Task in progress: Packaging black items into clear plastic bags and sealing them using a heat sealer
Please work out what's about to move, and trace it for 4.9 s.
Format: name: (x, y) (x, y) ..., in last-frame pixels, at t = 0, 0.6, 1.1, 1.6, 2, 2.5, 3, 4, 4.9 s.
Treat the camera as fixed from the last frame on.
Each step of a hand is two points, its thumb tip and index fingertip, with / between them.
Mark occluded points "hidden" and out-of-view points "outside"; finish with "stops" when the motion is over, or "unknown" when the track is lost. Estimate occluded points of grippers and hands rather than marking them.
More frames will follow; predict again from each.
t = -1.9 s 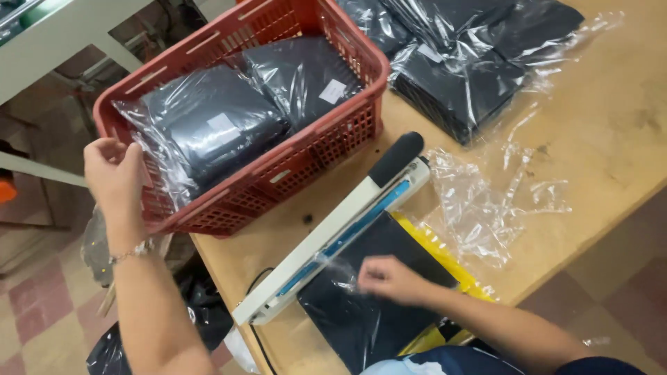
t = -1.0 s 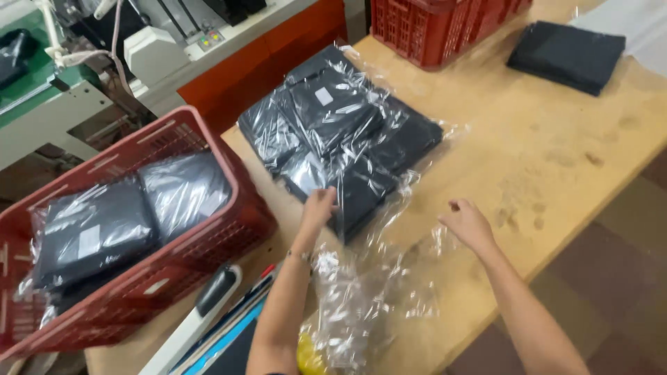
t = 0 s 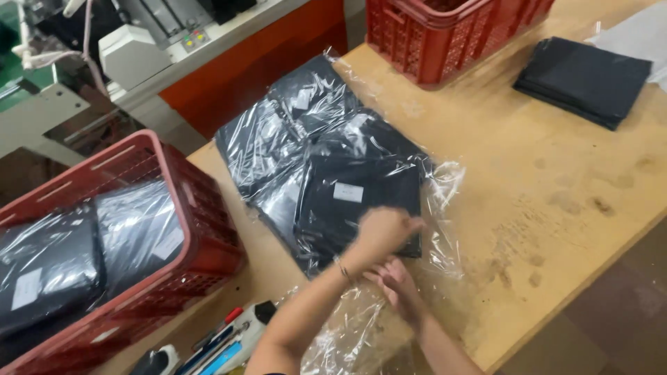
black pack in clear bag: (360, 203) (387, 235) (352, 315) outside outside outside outside outside outside
left hand: (418, 225)/(398, 228) (373, 199)/(352, 192) (302, 344)/(286, 319) outside outside outside outside outside outside
right hand: (385, 274)/(393, 279) (415, 232)/(426, 243) (409, 318)/(420, 300) outside outside (215, 362)/(218, 359) (212, 345)/(219, 342) (235, 311)/(241, 309) (211, 318)/(214, 315)

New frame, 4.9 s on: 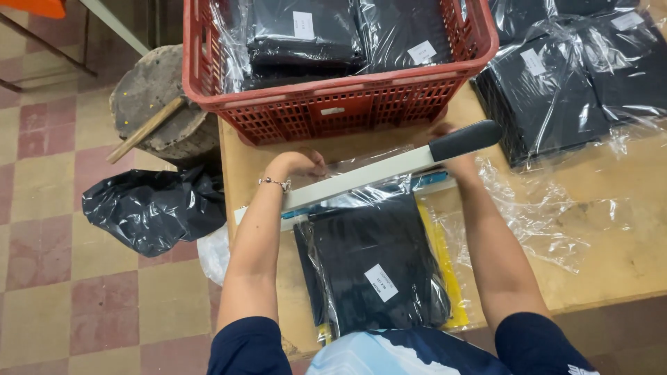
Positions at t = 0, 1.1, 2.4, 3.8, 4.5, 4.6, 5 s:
white heat sealer arm with black grip: (370, 174) (356, 189) (360, 189) (354, 188) stops
left hand: (324, 175)/(324, 176) (322, 170)/(313, 168) (356, 272)/(334, 259) (356, 267)/(340, 255) (363, 269)/(346, 257) stops
right hand: (441, 138)/(439, 138) (393, 171)/(409, 163) stops

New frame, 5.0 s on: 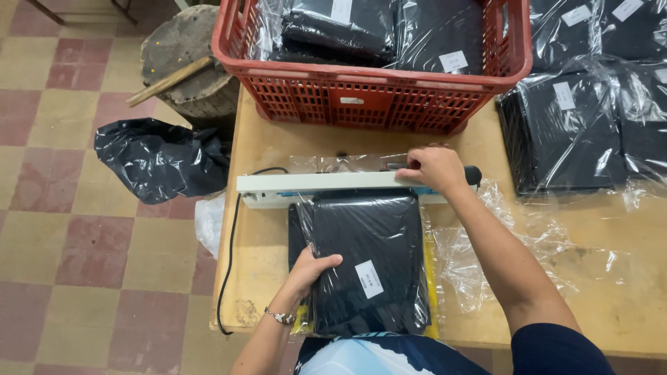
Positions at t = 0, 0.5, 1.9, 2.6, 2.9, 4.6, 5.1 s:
black pack in clear bag: (367, 262) (373, 269) (432, 15) (447, 8) stops
black pack in clear bag: (646, 120) (646, 120) (646, 120) (646, 120) (646, 120) outside outside
white heat sealer arm with black grip: (357, 180) (358, 178) (369, 170) stops
clear plastic offcut strip: hidden (338, 161) (428, 221) (341, 237) (574, 272) hidden hidden
left hand: (347, 259)/(335, 247) (355, 273)/(346, 257) outside unknown
right hand: (396, 174)/(414, 167) (396, 173)/(417, 165) (425, 245)/(447, 228) (370, 280)/(372, 283) (583, 283)/(578, 289) outside outside

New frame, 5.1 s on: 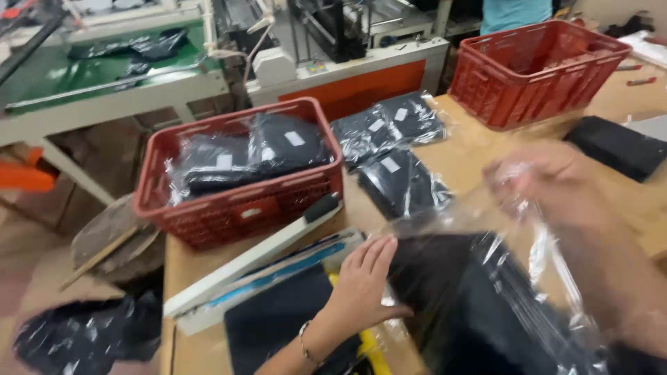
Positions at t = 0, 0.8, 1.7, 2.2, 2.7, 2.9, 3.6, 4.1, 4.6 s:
black pack in clear bag: (485, 307) (302, 358) (308, 352) (316, 347) (308, 339) stops
left hand: (415, 315)/(395, 242) (280, 353)/(269, 350) (218, 301)/(222, 304) (198, 264)/(193, 265) (225, 280)/(231, 278) (227, 280)/(231, 279) (221, 281)/(225, 279) stops
right hand: (514, 183)/(490, 170) (320, 270)/(339, 265) (322, 241)/(328, 240) (318, 237)/(321, 233) (325, 233)/(323, 229) (325, 234)/(321, 230) (319, 238)/(318, 236) (320, 230)/(314, 228) (320, 229)/(315, 227)

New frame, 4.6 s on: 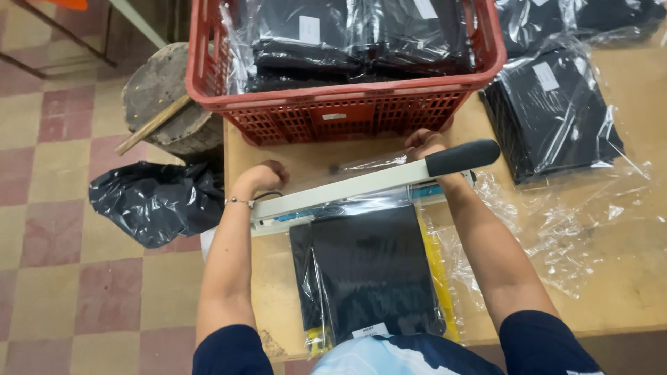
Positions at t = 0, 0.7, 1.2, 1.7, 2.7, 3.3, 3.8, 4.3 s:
white heat sealer arm with black grip: (373, 182) (361, 190) (356, 197) stops
left hand: (283, 186)/(288, 181) (350, 182)/(350, 179) (350, 182)/(349, 180) (335, 180)/(331, 176) (350, 277)/(328, 262) (349, 272)/(337, 256) stops
right hand: (408, 149)/(403, 145) (408, 156)/(416, 152) (388, 179)/(410, 176) (390, 186)/(411, 182) (385, 186)/(408, 178) stops

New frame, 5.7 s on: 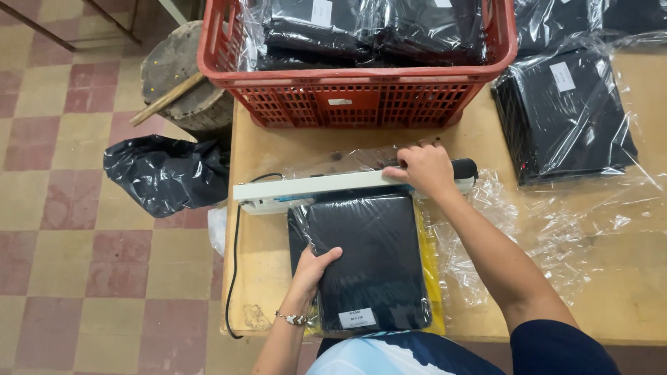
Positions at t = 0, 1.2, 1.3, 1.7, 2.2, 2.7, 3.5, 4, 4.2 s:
black pack in clear bag: (367, 262) outside outside (312, 8) outside stops
black pack in clear bag: (565, 115) (565, 115) (565, 115) (565, 115) (565, 115) (565, 115) (549, 127) (644, 104) outside
clear plastic offcut strip: hidden hidden hidden (408, 171) (363, 225) outside outside outside outside
left hand: (344, 249)/(333, 242) outside outside outside (318, 136)/(328, 120) (519, 294)/(522, 290) (518, 189)/(517, 199) (665, 76)/(659, 95) outside
right hand: (383, 170)/(406, 164) (366, 228)/(384, 229) (384, 228)/(396, 226) (403, 191)/(423, 177) (382, 242)/(385, 247) outside outside (641, 179)/(633, 177) (642, 207)/outside

